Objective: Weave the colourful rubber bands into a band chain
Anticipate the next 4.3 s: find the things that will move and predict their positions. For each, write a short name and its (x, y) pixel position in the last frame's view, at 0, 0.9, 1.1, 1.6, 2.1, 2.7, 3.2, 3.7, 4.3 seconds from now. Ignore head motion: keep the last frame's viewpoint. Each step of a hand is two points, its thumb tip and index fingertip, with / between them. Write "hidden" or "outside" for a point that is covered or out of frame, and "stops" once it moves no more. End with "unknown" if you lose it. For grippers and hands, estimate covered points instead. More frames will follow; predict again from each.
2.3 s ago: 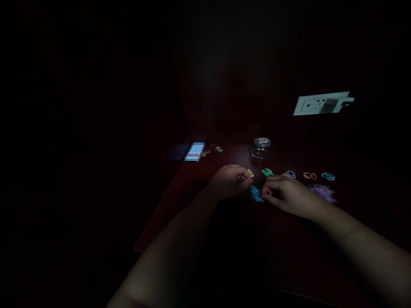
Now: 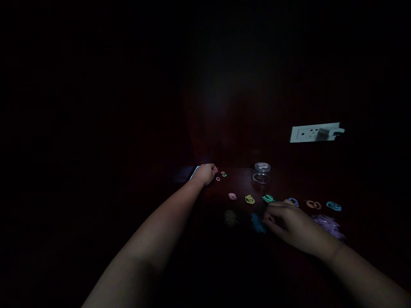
thin blue rubber band: hidden (260, 210) (259, 212) (260, 212) (261, 212) (261, 212) (261, 212) (262, 217) (262, 219)
left hand: (215, 172)/(217, 174) (260, 210)/(251, 206) (258, 211)/(253, 208) (259, 214)/(259, 213) (256, 212)/(256, 212) (257, 213)/(257, 213) (255, 213)/(255, 214) (261, 219)/(259, 217) (260, 221)/(258, 218)
right hand: (265, 219)/(269, 226) (265, 210)/(263, 214) (265, 212)/(265, 216) (264, 213)/(265, 216) (269, 213)/(267, 212) (267, 213)/(269, 218) (268, 214)/(269, 218) (267, 217)/(268, 222) (266, 218)/(267, 222)

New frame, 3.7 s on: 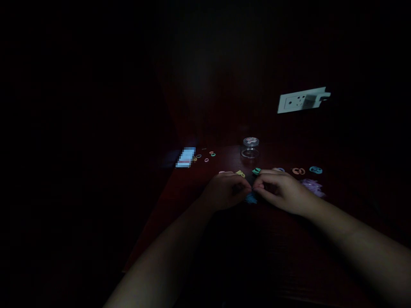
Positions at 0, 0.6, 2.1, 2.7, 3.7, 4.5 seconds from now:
left hand: (251, 191)/(250, 190) (250, 194)/(249, 191) (244, 192)/(244, 192) (244, 193)/(244, 193) (244, 198)/(245, 198) (245, 198)/(246, 198)

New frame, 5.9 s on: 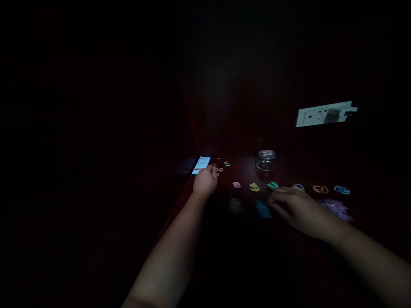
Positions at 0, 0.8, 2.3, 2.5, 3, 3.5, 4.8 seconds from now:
thin olive-green rubber band: (219, 158) hidden (250, 167) (273, 191) (268, 194) stops
right hand: (270, 204)/(270, 209) (273, 198)/(273, 207) (272, 198)/(264, 193) (271, 195)/(263, 185) (271, 198)/(269, 199) (271, 197)/(270, 200) (271, 198)/(274, 202)

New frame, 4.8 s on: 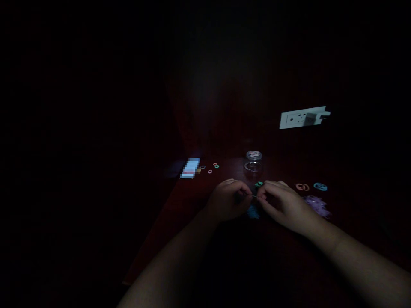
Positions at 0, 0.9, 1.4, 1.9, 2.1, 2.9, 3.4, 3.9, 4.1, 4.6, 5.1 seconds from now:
thin olive-green rubber band: (254, 197) (252, 199) (252, 198) (252, 199) (253, 198) (253, 199) (253, 198) (253, 199) (253, 200) (249, 200) (222, 201)
left hand: (251, 198)/(250, 197) (251, 198)/(249, 199) (248, 199)/(246, 200) (248, 200)/(247, 202) (248, 201)/(246, 201) (247, 200)/(245, 200) (250, 200)/(248, 199) (250, 201)/(248, 200) (250, 201)/(248, 202) (242, 202)/(242, 203) (219, 201)/(221, 202)

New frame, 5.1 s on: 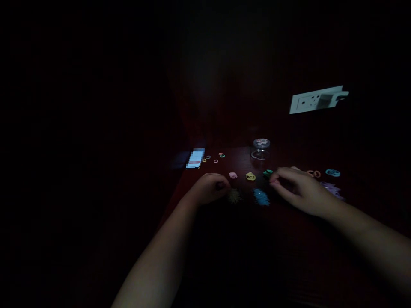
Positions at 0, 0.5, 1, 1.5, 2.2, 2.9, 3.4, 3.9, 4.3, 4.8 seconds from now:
small pink rubber band: (216, 161) (216, 161) (216, 161) (216, 161) (216, 161) (230, 168) (247, 176) (263, 186) (264, 186) (267, 184)
left hand: (228, 190)/(230, 190) (227, 192)/(233, 186) (245, 209)/(249, 193) (244, 211)/(246, 195) (230, 180)/(229, 176) (217, 167)/(219, 166) (247, 175)/(241, 174) (263, 191)/(261, 185) (264, 191)/(263, 189) (266, 188)/(264, 188)
right hand: (273, 184)/(274, 187) (272, 185)/(273, 186) (271, 186)/(271, 186) (271, 186)/(272, 187) (271, 186)/(271, 187) (270, 187)/(270, 187) (268, 185)/(262, 180) (264, 187)/(265, 192) (265, 188)/(274, 194) (268, 186)/(272, 195)

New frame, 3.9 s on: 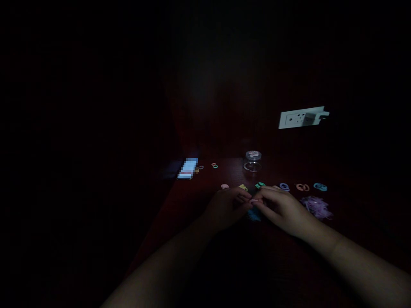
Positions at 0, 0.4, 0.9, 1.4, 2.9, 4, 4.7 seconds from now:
left hand: (253, 206)/(251, 199) (253, 206)/(253, 204) (255, 203)/(254, 203) (252, 204)/(252, 204) (256, 211)/(253, 210) (250, 202)/(249, 203) (252, 201)/(252, 202)
right hand: (254, 202)/(255, 207) (255, 203)/(264, 210) (258, 202)/(261, 211) (257, 203)/(259, 210) (259, 206)/(268, 212) (257, 203)/(255, 206) (257, 203)/(255, 204)

